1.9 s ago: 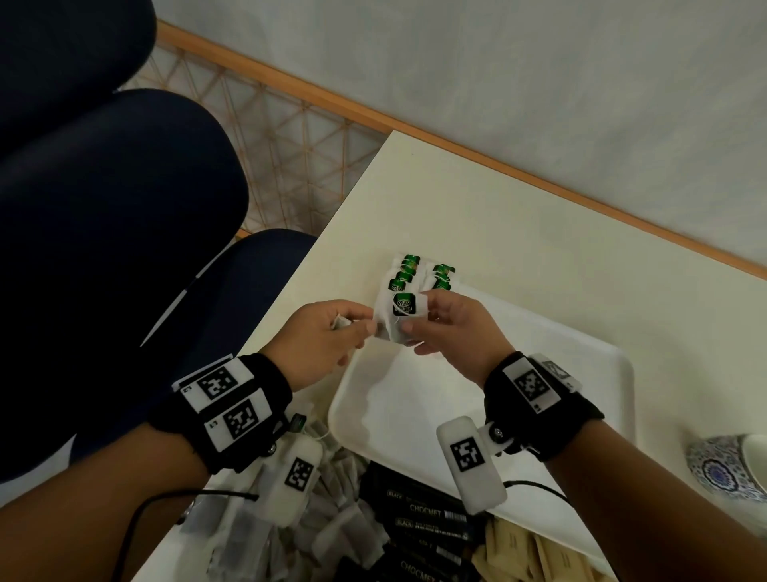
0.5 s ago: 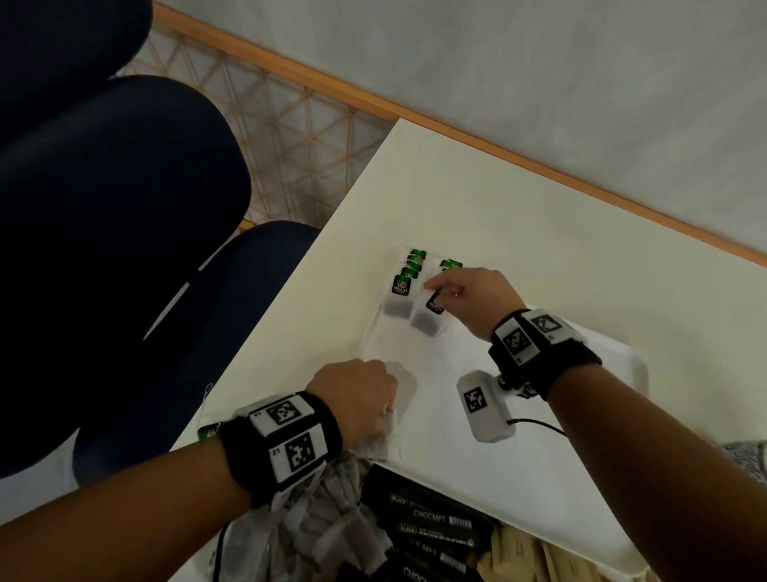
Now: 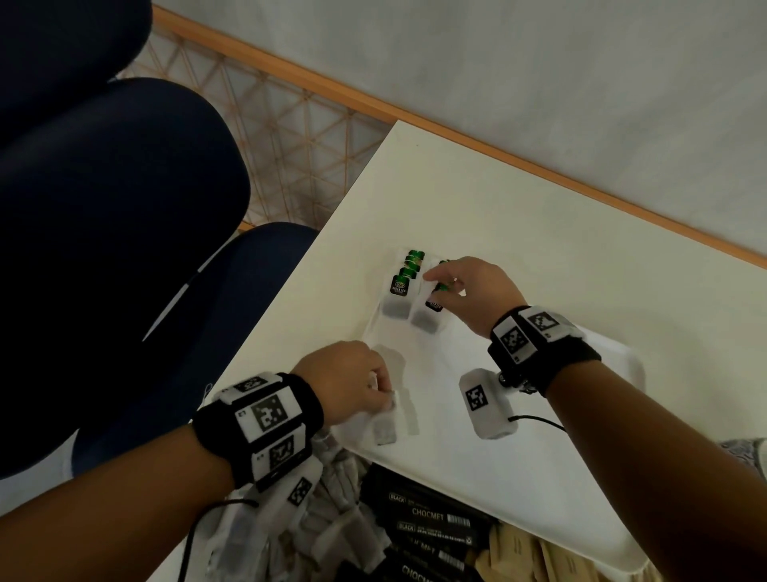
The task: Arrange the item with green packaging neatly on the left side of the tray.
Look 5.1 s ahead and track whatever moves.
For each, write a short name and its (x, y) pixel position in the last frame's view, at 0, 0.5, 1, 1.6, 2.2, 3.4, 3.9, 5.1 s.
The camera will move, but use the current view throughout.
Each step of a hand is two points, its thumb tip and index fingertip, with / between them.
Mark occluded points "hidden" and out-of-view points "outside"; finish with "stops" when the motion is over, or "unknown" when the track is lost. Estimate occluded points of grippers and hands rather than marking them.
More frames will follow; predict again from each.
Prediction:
green-tagged tea bag: (383, 420) (381, 349) (401, 327) (392, 305) (392, 296) stops
green-tagged tea bag: hidden hidden hidden (366, 338) (392, 333) (420, 327) hidden hidden
green-tagged tea bag: hidden hidden hidden hidden hidden (362, 330) (377, 326) (405, 342)
left hand: (394, 398)/(387, 394) (391, 333)/(384, 341) (346, 346)/(368, 326) (371, 351)/(368, 313) (392, 361)/(391, 341) (343, 321)/(357, 295) (366, 323)/(375, 298) (397, 344)/(402, 346)
right hand: (436, 291)/(423, 280) (410, 361)/(390, 341) (404, 316)/(393, 317) (390, 280)/(386, 268) (404, 327)/(398, 311) (435, 312)/(415, 292) (384, 327)/(382, 310) (402, 321)/(400, 323)

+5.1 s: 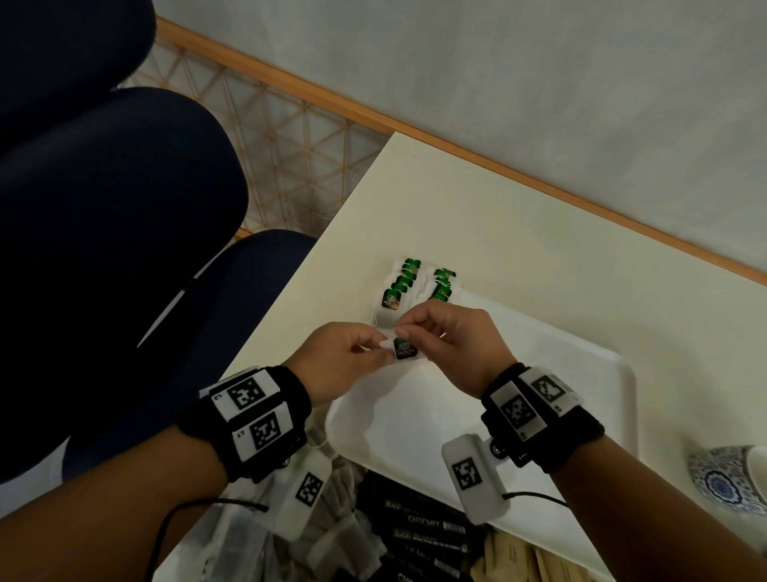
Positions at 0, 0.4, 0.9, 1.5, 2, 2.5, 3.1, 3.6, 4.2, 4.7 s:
green-tagged tea bag: (401, 349) (390, 348) (397, 322) (391, 315) stops
bunch of white tea bags: hidden hidden hidden hidden hidden hidden hidden outside outside (235, 516)
left hand: (394, 351)/(399, 354) (376, 341)/(383, 338) (400, 328)/(370, 289) (396, 320)/(371, 292) (391, 334)/(376, 288) (386, 329)/(387, 310) (270, 490)/(280, 459) outside outside (238, 522)/(236, 523)
right hand: (399, 328)/(397, 330) (389, 344)/(378, 336) (408, 305)/(408, 283) (413, 332)/(439, 315) (420, 342)/(457, 301) (427, 337)/(451, 301) (360, 489)/(349, 469) (336, 564)/(334, 508) (344, 544)/(353, 525) (339, 541)/(328, 516)

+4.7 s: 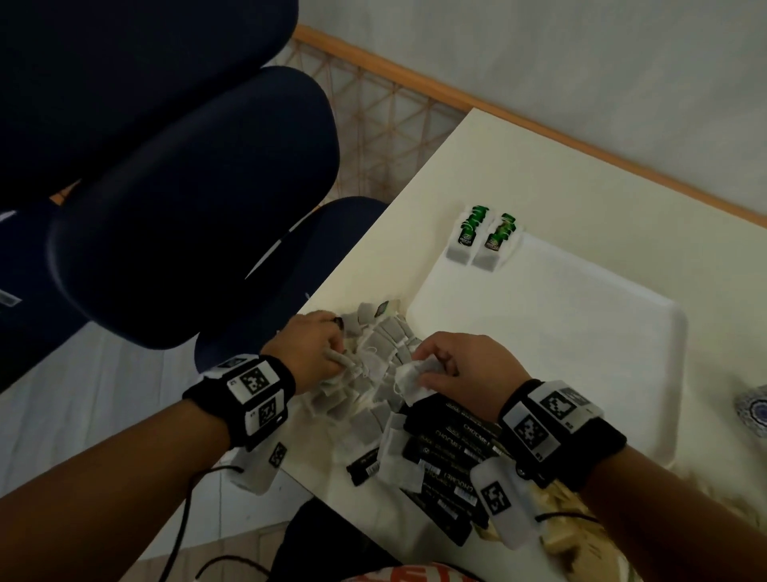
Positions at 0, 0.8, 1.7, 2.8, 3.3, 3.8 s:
bunch of white tea bags: (340, 358) (356, 350) (386, 321) (389, 320) (402, 291) (424, 270)
green-tagged tea bag: hidden hidden hidden hidden (421, 301) (462, 276)
left hand: (341, 365)/(342, 360) (357, 362)/(364, 329) (402, 305)/(399, 322) (403, 302)/(411, 308) (421, 292)/(428, 291) (444, 278)/(446, 266)
right hand: (419, 371)/(411, 357) (376, 361)/(382, 334) (388, 321)/(393, 304) (410, 319)/(406, 312) (408, 313)/(417, 291) (458, 276)/(459, 258)

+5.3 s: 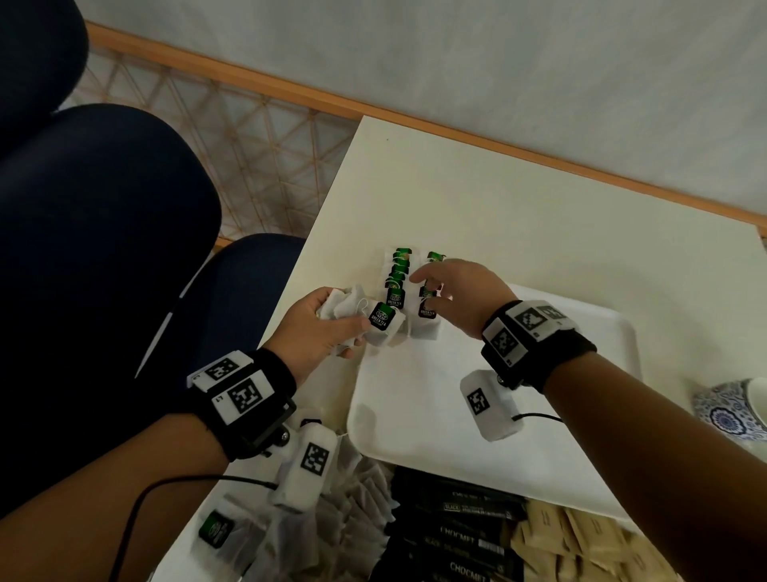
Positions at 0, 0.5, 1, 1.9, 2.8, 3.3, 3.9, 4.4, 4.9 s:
bunch of white tea bags: (343, 314) (320, 307) (334, 325) (365, 339) (360, 329) (372, 338) (366, 344) (336, 333) (334, 325)
green-tagged tea bag: (382, 322) (377, 327) (391, 315) hidden (398, 313) hidden hidden hidden hidden
green-tagged tea bag: hidden hidden hidden (393, 307) (429, 325) hidden hidden (427, 335) (427, 335)
left hand: (369, 320)/(362, 305) (348, 309)/(339, 298) (350, 319)/(355, 311) (370, 330)/(383, 322) (370, 322)/(370, 315) (388, 326)/(387, 322) (376, 319)/(388, 322) (344, 330)/(356, 311) (343, 333)/(348, 306)
right hand: (430, 296)/(410, 280) (380, 320)/(376, 319) (395, 298)/(388, 290) (405, 308)/(391, 311) (435, 307)/(428, 306) (399, 321)/(401, 308) (396, 327)/(387, 333) (415, 308)/(404, 305) (398, 312)/(382, 309)

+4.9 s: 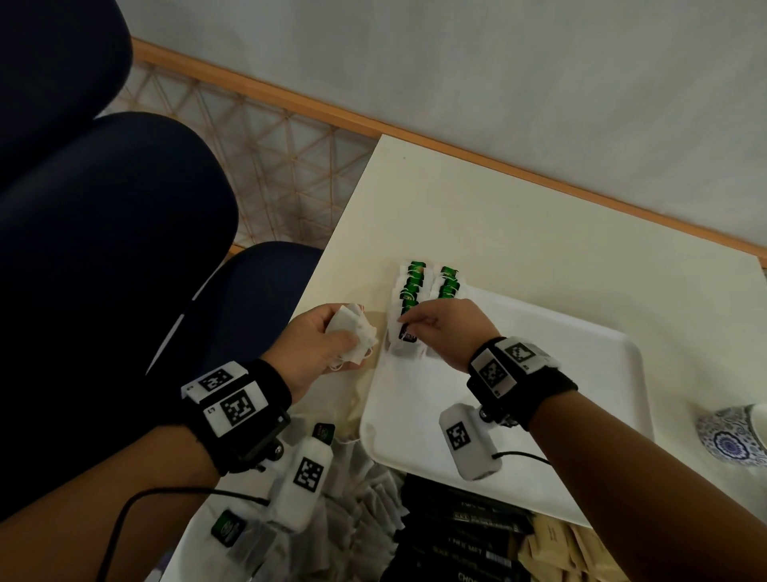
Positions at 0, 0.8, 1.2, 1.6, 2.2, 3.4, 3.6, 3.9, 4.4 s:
bunch of white tea bags: (352, 332) (384, 362) (387, 358) (362, 345) (388, 350) (349, 346) (355, 348) hidden hidden
green-tagged tea bag: hidden (400, 358) (404, 375) (429, 379) (441, 345) hidden hidden hidden hidden
green-tagged tea bag: hidden hidden hidden hidden hidden hidden hidden (380, 363) (397, 349)
left hand: (361, 340)/(367, 315) (394, 335)/(406, 336) (398, 354)/(396, 332) (362, 351)/(367, 324) (384, 344)/(388, 326) (355, 335)/(361, 312) (360, 337)/(368, 316) (374, 347)/(391, 328) (401, 363)/(410, 346)
right hand: (413, 323)/(398, 319) (407, 360)/(396, 352) (412, 380)/(408, 370) (436, 372)/(425, 371) (448, 335)/(441, 322) (415, 332)/(402, 328) (410, 332)/(403, 316) (375, 381)/(369, 354) (409, 337)/(400, 337)

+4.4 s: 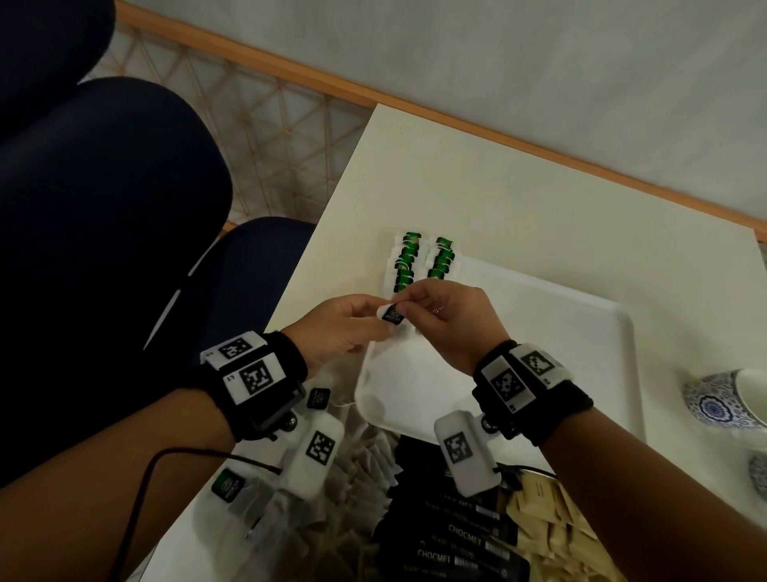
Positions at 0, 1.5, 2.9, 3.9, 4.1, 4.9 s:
bunch of green-tagged tea bags: hidden hidden (343, 490) (347, 456) (350, 447) (367, 393)
left hand: (395, 328)/(404, 312) (318, 359)/(322, 348) (339, 540)/(329, 491) (369, 448)/(376, 469) (384, 482)/(381, 452) (385, 403)/(396, 387)
right hand: (402, 302)/(393, 302) (391, 355)/(385, 353) (368, 492)/(374, 464) (367, 483)/(360, 472) (373, 433)/(371, 404) (408, 379)/(418, 380)

